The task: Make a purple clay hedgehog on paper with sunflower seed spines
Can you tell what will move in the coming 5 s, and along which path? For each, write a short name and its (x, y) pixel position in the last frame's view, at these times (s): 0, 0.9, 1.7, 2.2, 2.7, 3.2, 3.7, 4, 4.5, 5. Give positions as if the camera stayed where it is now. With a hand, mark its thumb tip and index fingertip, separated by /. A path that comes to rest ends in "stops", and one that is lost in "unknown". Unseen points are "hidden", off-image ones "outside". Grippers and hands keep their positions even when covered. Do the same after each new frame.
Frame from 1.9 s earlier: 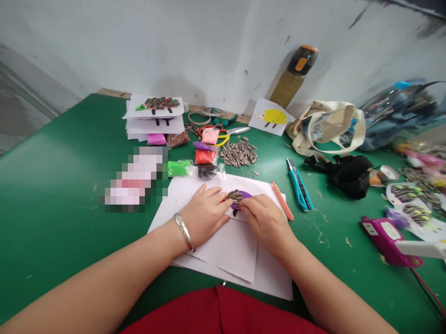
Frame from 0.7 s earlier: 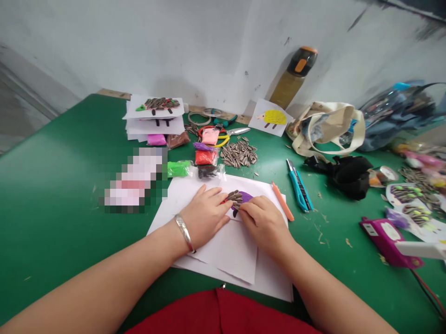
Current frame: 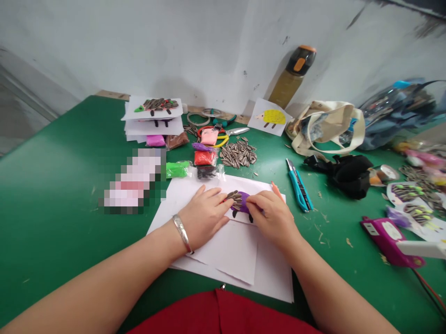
right hand: (251, 201)/(245, 204) (251, 202)/(237, 195) (240, 217)/(229, 214) (238, 216)/(229, 213) (236, 217)/(229, 211) (236, 216)/(228, 209) (238, 218)/(230, 214) (238, 217)/(230, 213) (239, 218)/(231, 213) (256, 204)/(243, 202)

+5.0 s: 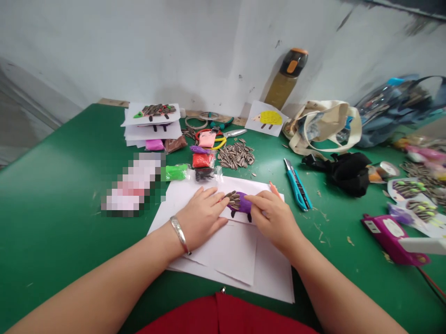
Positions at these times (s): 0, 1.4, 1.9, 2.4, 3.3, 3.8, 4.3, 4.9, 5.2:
striped sunflower seed: hidden hidden (247, 153) (259, 179) (239, 191) (247, 190) (245, 189) (243, 188) (245, 184)
left hand: (227, 219)/(231, 203) (222, 201)/(223, 203) (203, 180)/(207, 182) (212, 188)/(215, 186) (217, 196)/(223, 189) (227, 212)/(230, 197) (230, 214)/(233, 197) (229, 219)/(229, 189) (226, 221)/(227, 186)
right hand: (254, 205)/(242, 202) (234, 167)/(232, 171) (251, 158)/(245, 159) (265, 183)/(260, 181) (248, 189)/(238, 190) (252, 187)/(244, 187) (250, 189)/(243, 189) (248, 187)/(242, 186) (251, 184)/(246, 182)

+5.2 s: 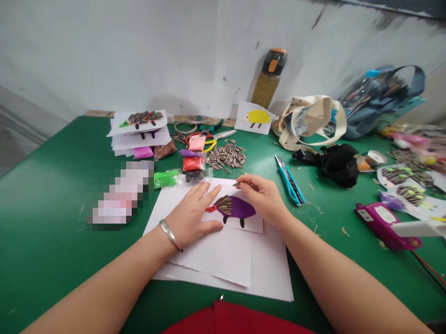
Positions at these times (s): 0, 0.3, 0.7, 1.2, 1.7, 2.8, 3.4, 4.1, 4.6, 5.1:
striped sunflower seed: (236, 185) (252, 173) (241, 180) (241, 180) (239, 181) (234, 195) stops
right hand: (241, 184)/(236, 183) (257, 174)/(255, 171) (245, 178)/(243, 175) (246, 180)/(241, 177) (244, 182)/(240, 178) (238, 192)/(233, 196) (235, 193)/(231, 199) (234, 195)/(230, 198) (238, 193)/(235, 199) (238, 193)/(235, 198)

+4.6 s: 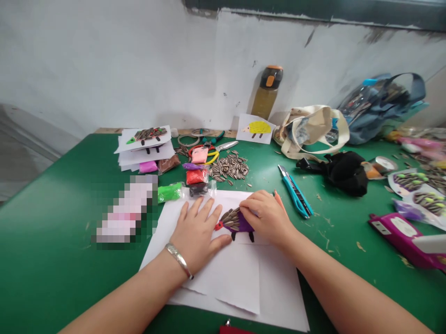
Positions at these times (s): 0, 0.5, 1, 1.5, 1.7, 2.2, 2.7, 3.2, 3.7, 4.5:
striped sunflower seed: hidden hidden hidden hidden hidden (230, 180) (243, 193) (244, 210) stops
right hand: (242, 206)/(240, 213) (243, 206)/(240, 211) (243, 205)/(240, 212) (243, 206)/(240, 213) (247, 202)/(243, 206) (232, 180)/(231, 185) (246, 195)/(243, 200) (248, 211)/(244, 215) (247, 210)/(241, 211) (248, 210)/(242, 215)

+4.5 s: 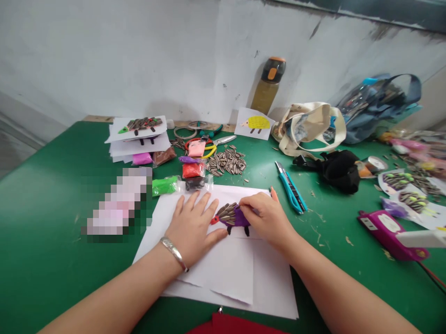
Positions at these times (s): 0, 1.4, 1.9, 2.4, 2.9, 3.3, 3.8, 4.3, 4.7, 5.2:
striped sunflower seed: hidden hidden hidden hidden hidden hidden hidden (240, 168) (243, 165) (242, 208)
right hand: (244, 205)/(238, 210) (241, 205)/(238, 210) (240, 206)/(236, 211) (241, 207)/(238, 209) (241, 206)/(239, 212) (240, 207)/(239, 214) (247, 197)/(244, 202) (243, 171)/(241, 175) (248, 173)/(243, 175) (249, 209)/(243, 214)

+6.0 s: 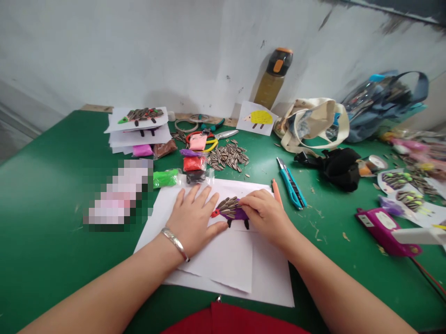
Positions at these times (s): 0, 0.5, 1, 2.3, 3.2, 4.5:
striped sunflower seed: hidden hidden hidden hidden (244, 189) (237, 211)
right hand: (244, 203)/(238, 207) (241, 203)/(234, 208) (246, 204)/(243, 211) (248, 198)/(244, 206) (251, 188)/(245, 192) (244, 210)/(236, 216)

